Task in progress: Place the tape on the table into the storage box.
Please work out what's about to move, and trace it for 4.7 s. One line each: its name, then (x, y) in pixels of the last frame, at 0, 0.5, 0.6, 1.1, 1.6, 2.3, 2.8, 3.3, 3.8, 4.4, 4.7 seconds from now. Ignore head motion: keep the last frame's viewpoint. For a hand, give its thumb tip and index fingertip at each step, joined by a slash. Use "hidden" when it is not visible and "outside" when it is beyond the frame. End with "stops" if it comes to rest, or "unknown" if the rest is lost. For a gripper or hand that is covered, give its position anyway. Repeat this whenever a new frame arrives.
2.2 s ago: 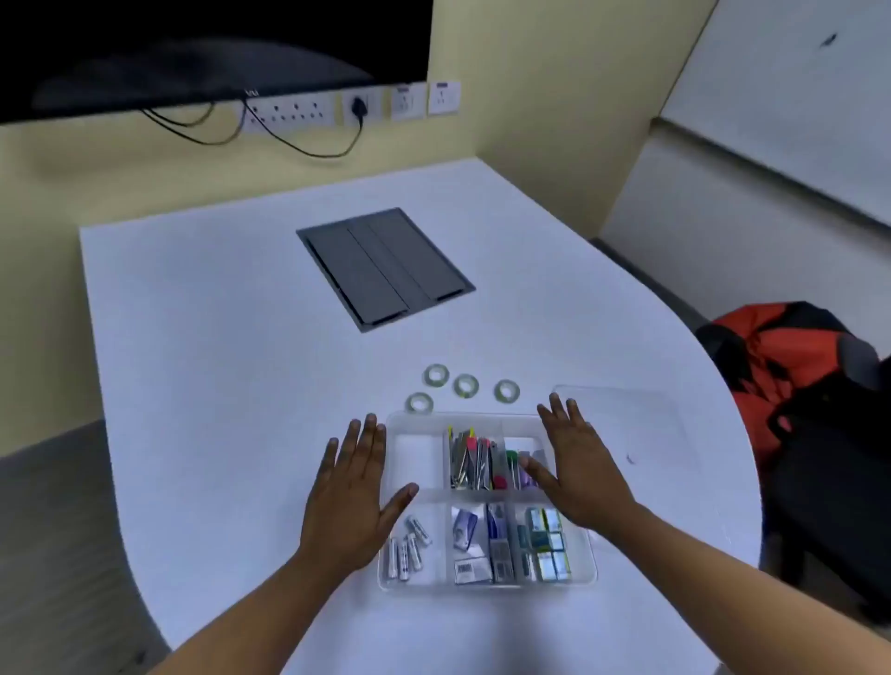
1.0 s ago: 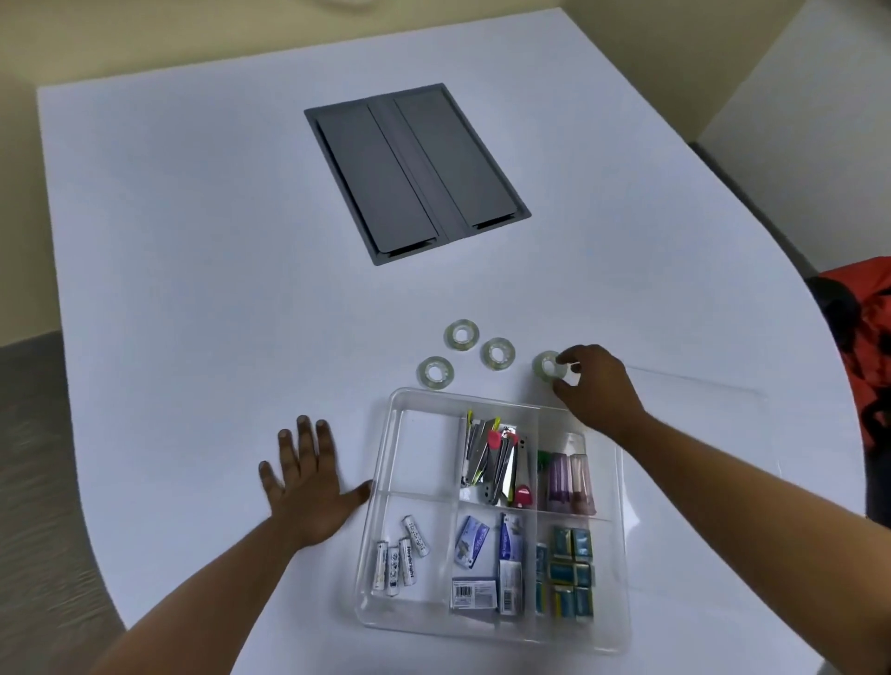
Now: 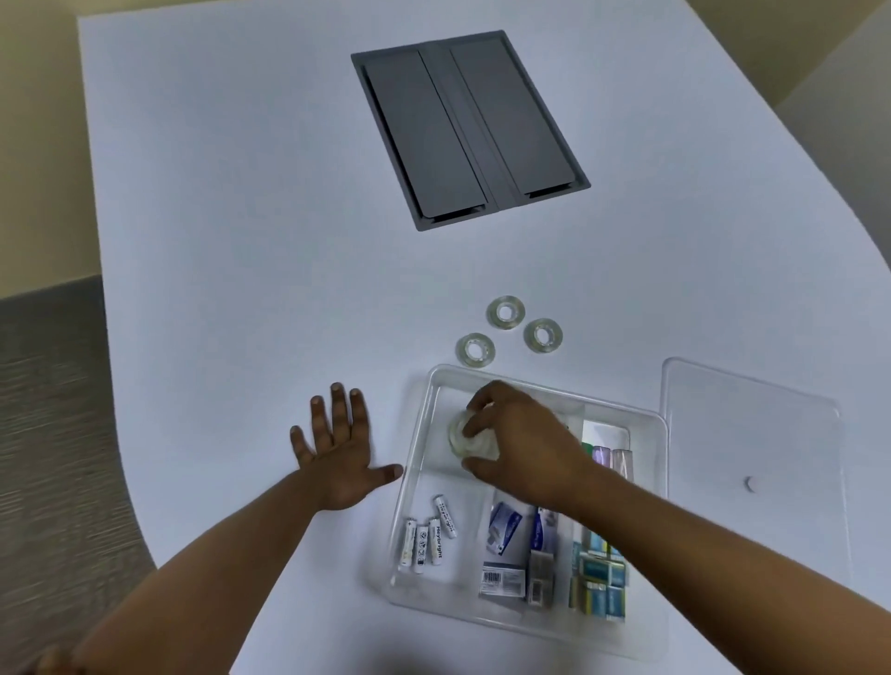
clear tape roll: (469, 436) (467, 446) (466, 447) (468, 458) stops
clear tape roll: (475, 351) (475, 351) (475, 351) (475, 351) (471, 344) (447, 425) (442, 438) stops
clear tape roll: (543, 335) (543, 335) (543, 335) (543, 335) (543, 335) (543, 335) (543, 335) (545, 334) (518, 323) (468, 426) (478, 419)
left hand: (405, 467)/(351, 392) (405, 467)/(352, 391) (406, 467)/(351, 391) (404, 467)/(351, 391) (403, 466)/(352, 391) (400, 467)/(347, 395) (410, 451)/(384, 386) stops
right hand: (462, 461)/(465, 434) (457, 460)/(478, 459) (465, 464)/(482, 465) (481, 373)/(476, 351) (454, 359)/(478, 330) (441, 447)/(442, 435) (435, 449)/(437, 434) (539, 341)/(543, 328) (509, 337)/(524, 309) (473, 458)/(479, 436) (483, 441)/(491, 403)

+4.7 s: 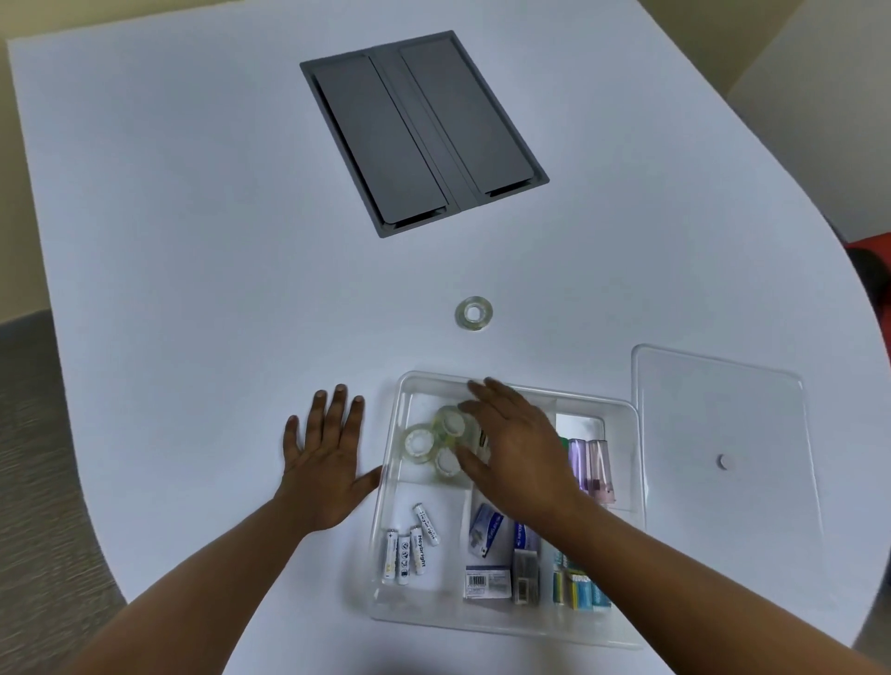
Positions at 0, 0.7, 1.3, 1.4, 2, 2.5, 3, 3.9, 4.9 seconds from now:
clear tape roll: (450, 423) (450, 423) (450, 423) (450, 423) (450, 423) (450, 423) (450, 423) (445, 445) hidden
clear tape roll: (473, 313) (473, 313) (478, 309) (470, 320) (444, 421) (425, 412) stops
left hand: (384, 459)/(355, 400) (465, 321)/(461, 287) (488, 329)/(486, 284) (487, 342)/(481, 297) (455, 438)/(450, 397) (397, 420)/(375, 384) (384, 474)/(338, 405) (389, 492)/(346, 406) (388, 493)/(346, 406)
right hand: (457, 445)/(463, 406) (499, 423)/(524, 368) (506, 419)/(523, 368) (505, 418)/(523, 369) (507, 418)/(523, 370) (504, 421)/(521, 372) (477, 439)/(474, 399) (471, 462)/(464, 460) (417, 450)/(448, 429)

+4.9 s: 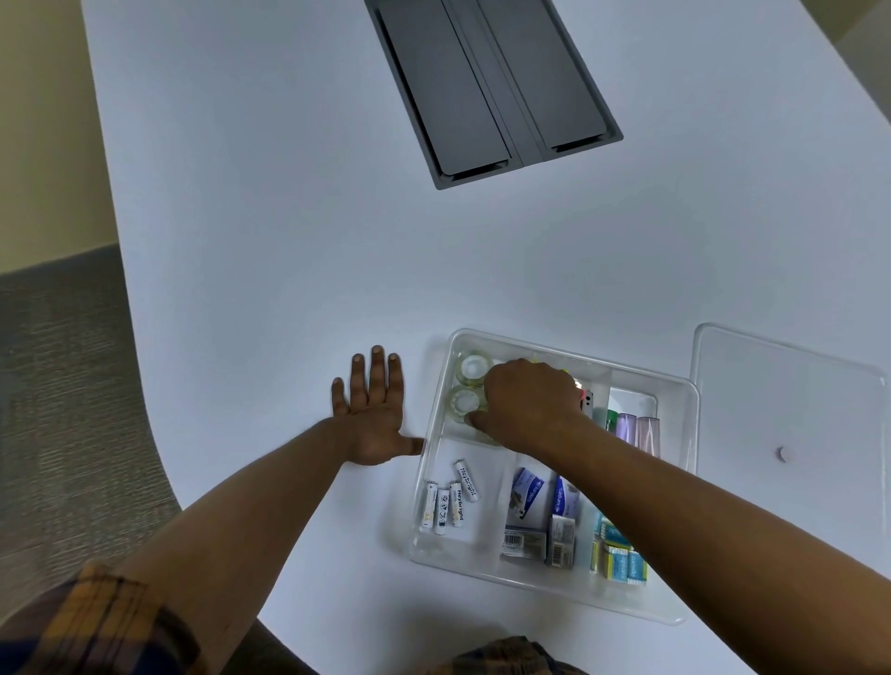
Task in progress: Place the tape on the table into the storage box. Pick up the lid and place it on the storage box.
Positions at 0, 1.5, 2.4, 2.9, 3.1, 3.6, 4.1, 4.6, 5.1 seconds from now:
left hand: (430, 447)/(394, 358) (430, 446)/(395, 359) (432, 445)/(394, 357) (430, 444)/(393, 357) (432, 442)/(393, 357) (446, 426)/(408, 368) (607, 528)/(585, 434) (661, 516)/(634, 421) (699, 542)/(676, 446)
right hand: (464, 408)/(496, 391) (474, 375)/(489, 367) (492, 420)/(498, 374) (479, 415)/(484, 386) (496, 440)/(484, 417) (705, 537)/(711, 495) (684, 561)/(721, 540) (845, 569)/(852, 517) (665, 535)/(731, 467)

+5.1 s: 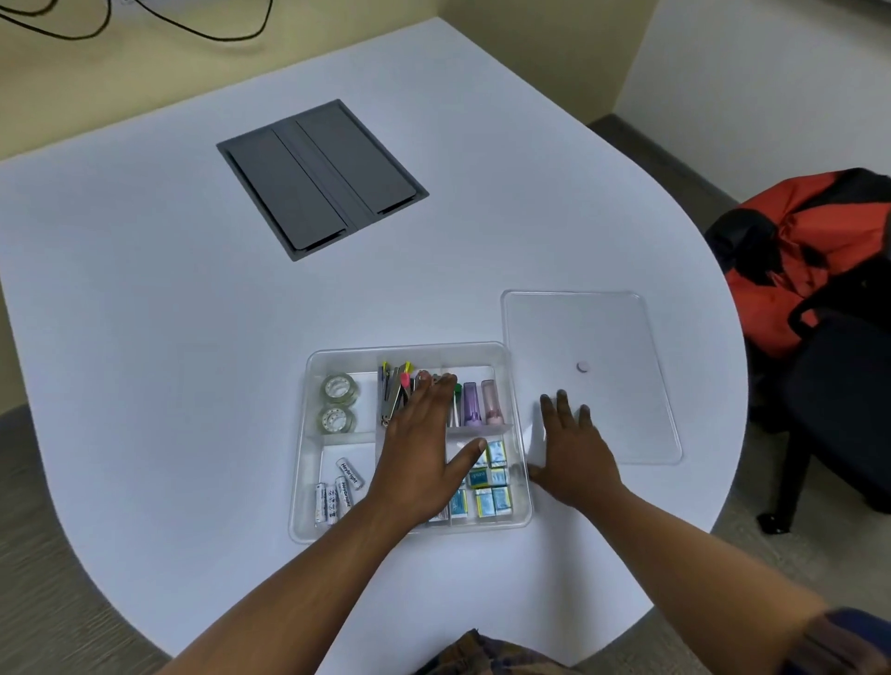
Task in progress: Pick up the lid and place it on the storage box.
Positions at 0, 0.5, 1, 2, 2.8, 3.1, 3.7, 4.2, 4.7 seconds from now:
clear plastic lid: (582, 367) (592, 360) (575, 256) (400, 354) (407, 432) (407, 430) (406, 428) (407, 412) (410, 404)
left hand: (481, 434)/(451, 373) (483, 448)/(458, 382) (477, 400)/(446, 335) (248, 374)/(259, 367) (321, 465)/(295, 461) (327, 471)/(292, 432) (309, 534)/(308, 426) (313, 522)/(309, 418) (309, 449)/(304, 368)
right hand: (517, 466)/(549, 396) (589, 466)/(570, 427) (644, 297)/(636, 266) (540, 288)/(541, 280) (463, 413)/(500, 374) (468, 478)/(488, 383) (502, 515)/(482, 393) (509, 497)/(485, 378) (496, 430)/(485, 348)

